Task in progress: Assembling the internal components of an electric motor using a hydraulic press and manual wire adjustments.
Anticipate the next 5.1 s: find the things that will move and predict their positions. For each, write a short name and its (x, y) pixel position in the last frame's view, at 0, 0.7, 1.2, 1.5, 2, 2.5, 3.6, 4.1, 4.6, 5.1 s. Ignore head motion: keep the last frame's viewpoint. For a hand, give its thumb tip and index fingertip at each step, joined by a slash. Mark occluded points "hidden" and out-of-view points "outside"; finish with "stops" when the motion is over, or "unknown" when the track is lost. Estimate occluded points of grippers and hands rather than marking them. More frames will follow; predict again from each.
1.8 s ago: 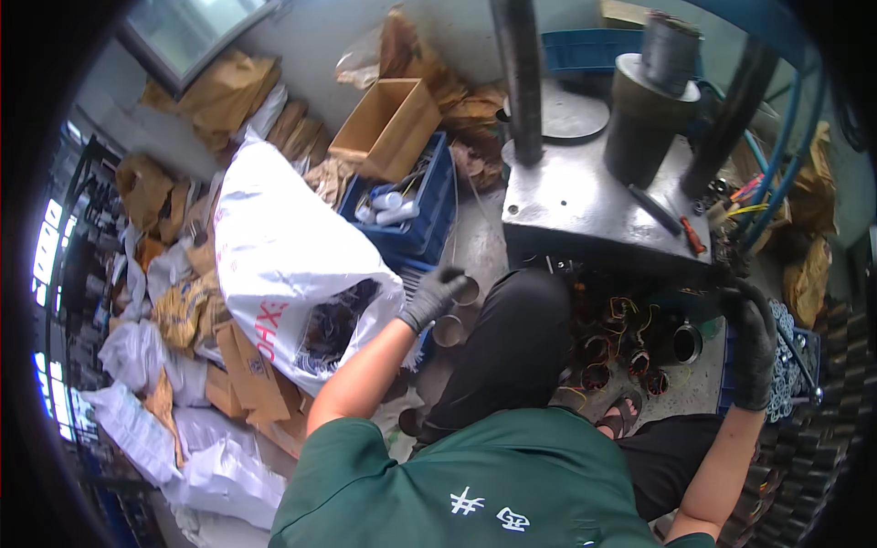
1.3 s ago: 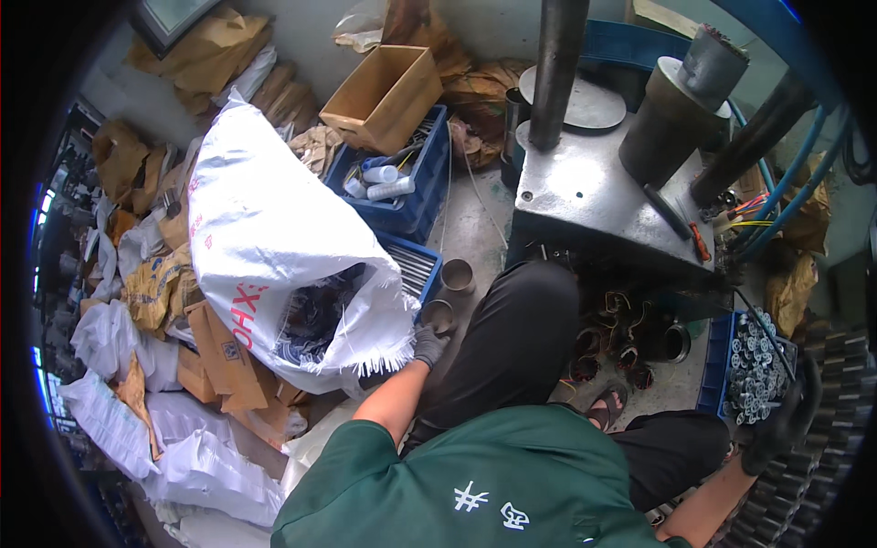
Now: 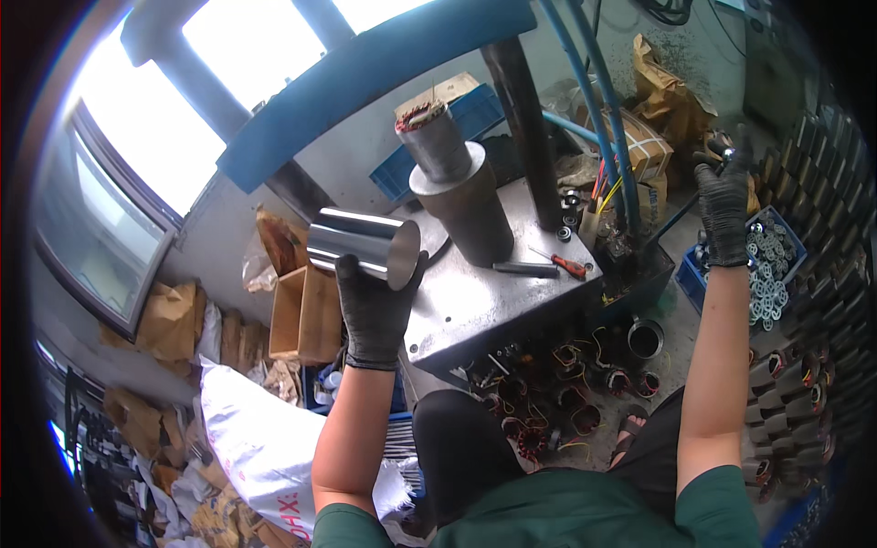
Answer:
shiny steel motor sleeve: (363, 247) (485, 98) (464, 81) (457, 78) (443, 60) (394, 84) (398, 86) (394, 95) stops
blue press lever with metal knob: (681, 214) (684, 208) (685, 210) (682, 213) (686, 215) (712, 239) (707, 251) (693, 286) (693, 302) (690, 300)
left hand: (349, 257)/(373, 238) (482, 134)/(436, 69) (460, 123)/(422, 65) (450, 118)/(417, 65) (453, 109)/(410, 57) (406, 87)/(382, 91) (422, 88)/(386, 90) (444, 134)/(400, 121) (453, 132)/(411, 119) (450, 131)/(407, 119)
right hand: (701, 163)/(736, 125) (687, 169)/(723, 132) (688, 167)/(721, 135) (689, 167)/(719, 136) (687, 169)/(718, 138) (725, 175)/(720, 174) (716, 199)/(718, 192) (726, 338)/(715, 324) (716, 368)/(726, 367) (719, 365)/(725, 360)

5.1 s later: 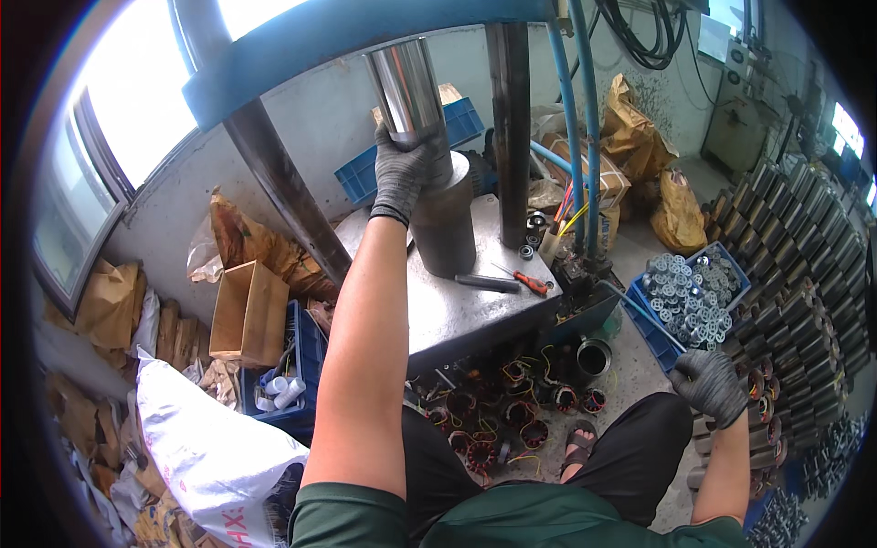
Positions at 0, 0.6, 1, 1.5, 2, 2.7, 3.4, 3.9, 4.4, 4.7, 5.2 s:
shiny steel motor sleeve: (406, 88) (410, 93) (409, 100) (411, 98) (410, 102) (413, 110) (418, 121) (418, 130) stops
blue press lever with metal knob: (651, 319) (653, 320) (656, 285) (658, 291) (650, 321) (650, 318) stops
left hand: (441, 136)/(397, 117) (441, 135)/(403, 115) (439, 141)/(400, 128) (440, 140)/(402, 119) (394, 113)/(413, 107) (435, 136)/(404, 132) (442, 138)/(408, 130) (437, 144)/(408, 135) stops
right hand: (677, 376)/(682, 373) (684, 377)/(681, 370) (695, 273)/(690, 256) (686, 302)/(686, 274) (664, 391)/(675, 373) (669, 374)/(681, 371) (677, 371)/(679, 366) (686, 367)/(679, 356) stops

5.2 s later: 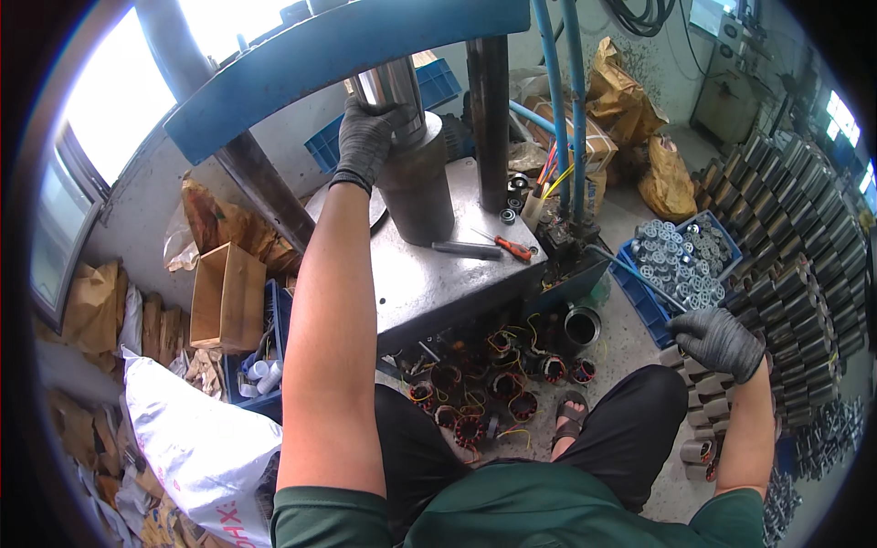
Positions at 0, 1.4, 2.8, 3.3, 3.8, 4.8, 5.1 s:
shiny steel motor sleeve: (389, 99) (386, 98) (386, 242) (393, 255) (366, 253) (419, 241) (521, 283)
wound stator core: hidden hidden hidden hidden hidden (409, 226) (526, 277)
dark metal spacer tube: hidden hidden hidden hidden (439, 289) (387, 113) (406, 110)
blue press lever with metal knob: (647, 284) (641, 260) (666, 261) (664, 270) stops
left hand: (409, 108)/(380, 104) (410, 106)/(375, 94) (375, 254)/(397, 233) (385, 248)/(407, 242) (361, 253)/(371, 250) (450, 274)/(418, 239) (529, 327)/(522, 254)
right hand: (683, 336)/(674, 323) (688, 275)/(684, 264) (666, 228)/(676, 225) (424, 307)/(428, 227) (444, 317)/(439, 249) (404, 151)/(435, 120) (547, 277)/(534, 266)

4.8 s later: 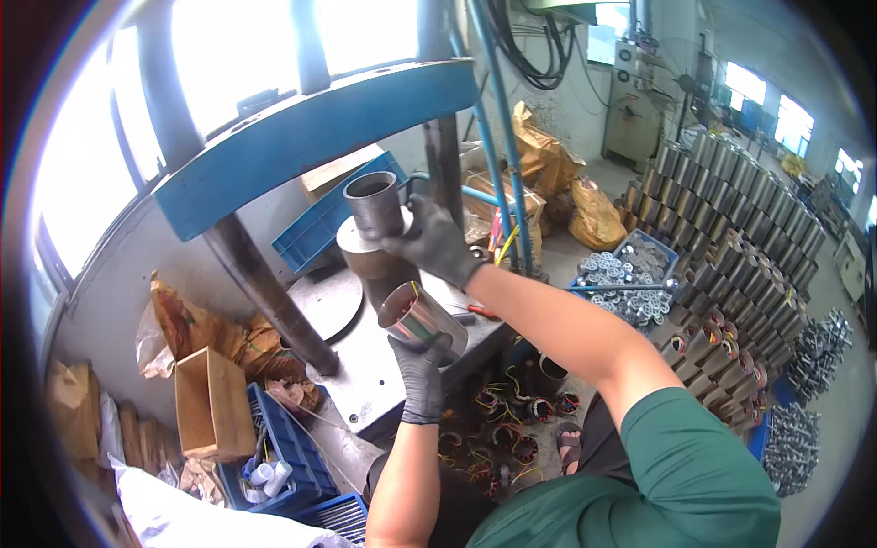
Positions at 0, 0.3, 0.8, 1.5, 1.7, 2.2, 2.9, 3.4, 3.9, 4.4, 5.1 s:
shiny steel motor sleeve: (412, 316) (504, 333) (642, 380) (654, 498) (640, 470) (665, 429) (679, 418) hidden hidden hidden hidden
wound stator core: (401, 304) (507, 327) (642, 379) (659, 497) (645, 468) (668, 427) (684, 415) hidden hidden hidden hidden
dark metal spacer tube: (374, 205) (392, 202) stops
left hand: (445, 339)/(406, 316) (520, 368)/(499, 309) (517, 400)/(520, 382) (491, 418)/(482, 417) (467, 417)/(460, 416) (475, 417)/(475, 416) (455, 438)/(455, 428) (482, 405)/(481, 395) (488, 384)/(488, 373) (491, 399)/(488, 388) (486, 397)/(481, 386)
right hand: (387, 239)/(406, 208) (522, 323)/(508, 318) (654, 382)/(653, 383) (657, 503)/(657, 503) (657, 490)/(659, 489) (667, 438)/(668, 438) (655, 434)/(652, 437) (615, 353)/(609, 353) (527, 461)/(513, 451) (504, 486)/(483, 488) (512, 485)/(494, 480)

